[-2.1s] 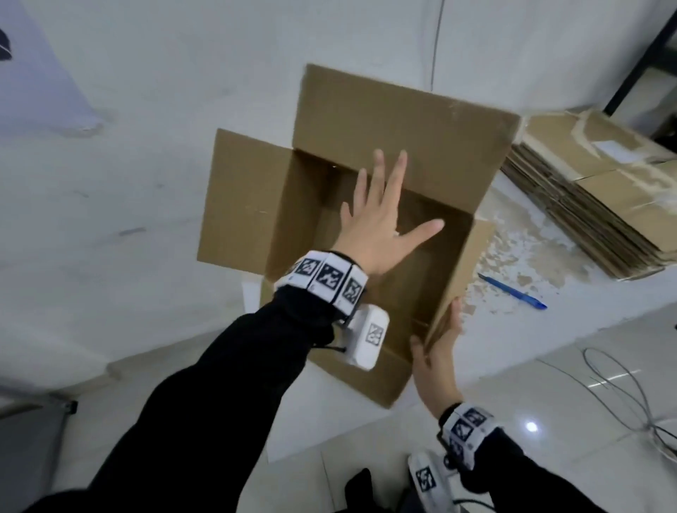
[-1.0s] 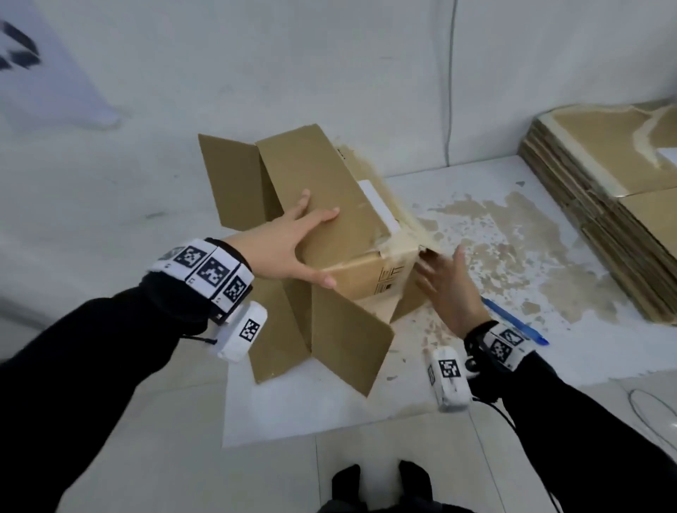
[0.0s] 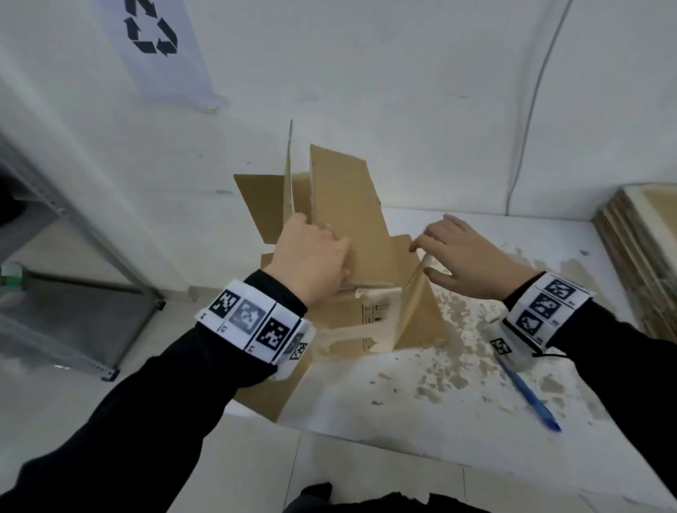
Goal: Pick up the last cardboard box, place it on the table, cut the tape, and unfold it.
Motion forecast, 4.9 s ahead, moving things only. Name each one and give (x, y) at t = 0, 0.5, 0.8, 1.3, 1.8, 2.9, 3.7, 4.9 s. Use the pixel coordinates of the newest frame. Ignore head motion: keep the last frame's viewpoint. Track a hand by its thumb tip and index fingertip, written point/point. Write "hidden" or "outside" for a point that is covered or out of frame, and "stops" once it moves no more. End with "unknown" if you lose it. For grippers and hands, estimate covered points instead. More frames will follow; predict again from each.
brown cardboard box with white label: (338, 270) (331, 278) (319, 293) (341, 298) (373, 272) (367, 292) (371, 296) outside
left hand: (355, 261)/(337, 247) (394, 317)/(367, 239) (357, 355)/(350, 272) (350, 371)/(350, 296) (417, 269)/(409, 232) (338, 283)/(336, 280) (332, 273)/(316, 253) (570, 251)/(561, 258)
right hand: (425, 266)/(419, 259) (398, 352)/(407, 373) (381, 259)/(405, 240) (477, 245)/(482, 237) (440, 326)/(430, 306) (407, 317)/(421, 308) (427, 291)/(435, 274) outside

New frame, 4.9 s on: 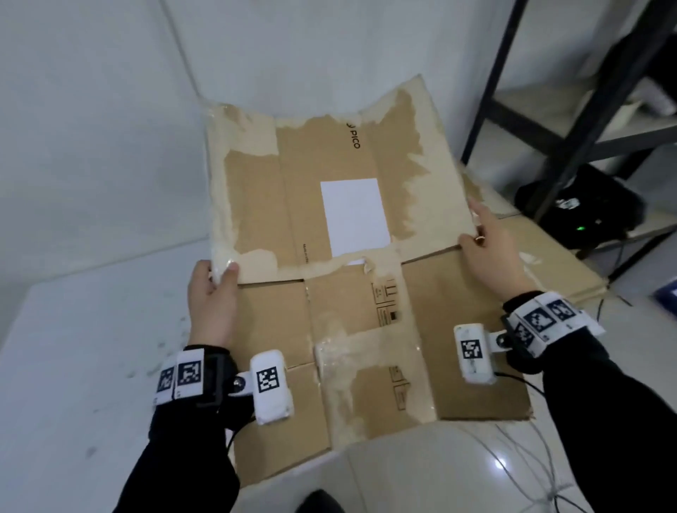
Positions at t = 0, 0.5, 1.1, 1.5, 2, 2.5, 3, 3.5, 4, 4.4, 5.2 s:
brown cardboard box with white label: (354, 275) (461, 231) (468, 243) (468, 230) (470, 231) (470, 234) (465, 234) (463, 240) (461, 240) (454, 246) (509, 310)
stack of flattened cardboard boxes: (534, 254) (534, 254) (534, 254) (534, 254) (534, 254) (534, 254) (532, 208) (514, 206) (507, 198) (491, 205) hidden
left hand: (232, 263)/(230, 272) (377, 212)/(373, 222) (412, 274)/(396, 273) (413, 261)/(383, 264) (409, 267)/(411, 280) (407, 266)/(415, 284) (403, 263)/(407, 285) (402, 259)/(404, 302) (382, 239)/(403, 268) (384, 250)/(394, 265) (427, 341)/(431, 351)
right hand: (467, 235)/(468, 198) (533, 208)/(537, 190) (531, 250)/(540, 234) (547, 244)/(544, 263) (549, 256)/(544, 271) (545, 243)/(539, 264) (543, 236)/(537, 259) (539, 236)/(532, 255) (516, 209)/(517, 231) (513, 225)/(510, 241) (568, 260)/(554, 283)

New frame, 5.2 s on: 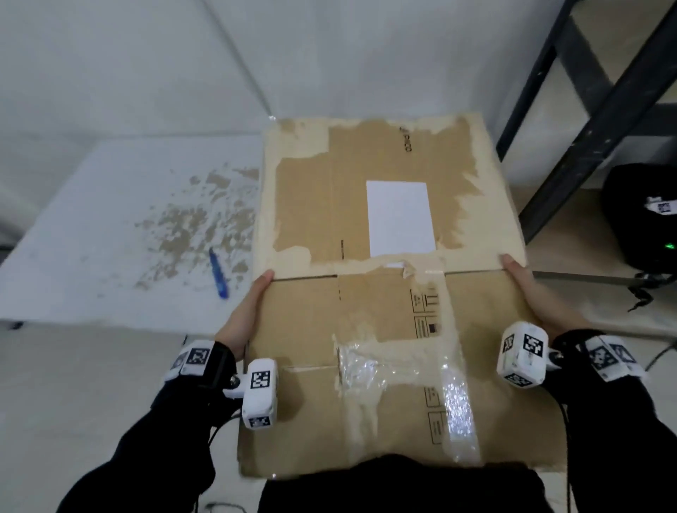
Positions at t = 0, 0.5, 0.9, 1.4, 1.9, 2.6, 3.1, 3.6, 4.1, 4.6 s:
brown cardboard box with white label: (391, 280) (208, 295) outside outside outside outside outside (28, 354) (80, 305) (82, 309)
stack of flattened cardboard boxes: hidden hidden hidden hidden hidden hidden hidden (6, 360) (64, 307) hidden
left hand: (272, 271)/(292, 286) (47, 365)/(98, 360) outside outside outside outside outside outside (40, 299)/(50, 306) (37, 319)/(53, 330)
right hand: (496, 253)/(485, 279) (300, 220)/(321, 249) (20, 261)/(63, 275) outside outside outside outside (57, 338)/(76, 343) (104, 291)/(129, 308) (98, 317)/(119, 325)

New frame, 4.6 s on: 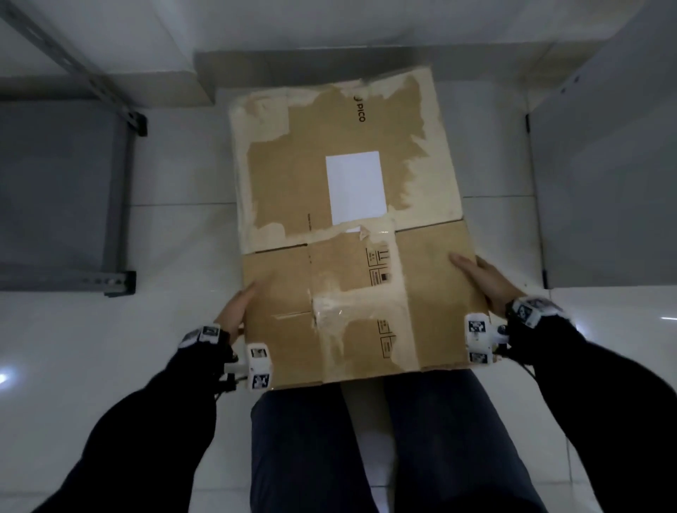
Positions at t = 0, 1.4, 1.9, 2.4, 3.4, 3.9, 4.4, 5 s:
brown cardboard box with white label: (354, 233) hidden hidden (344, 189) (340, 190) (329, 197) (341, 195) (340, 199)

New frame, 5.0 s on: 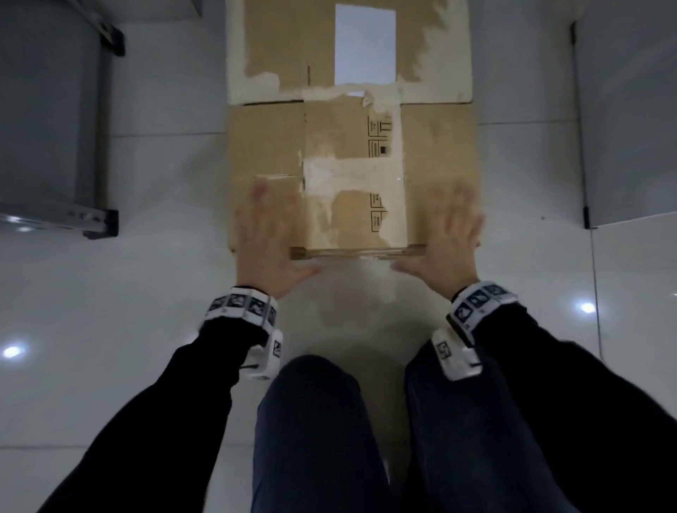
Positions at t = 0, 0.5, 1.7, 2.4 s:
stack of flattened cardboard boxes: (351, 114) hidden hidden (346, 127)
left hand: (323, 265)/(286, 190) (281, 201)/(233, 162) (236, 192)/(242, 220) (304, 258)/(299, 194)
right hand: (388, 265)/(439, 184) (386, 218)/(418, 168) (444, 211)/(474, 206) (388, 260)/(388, 197)

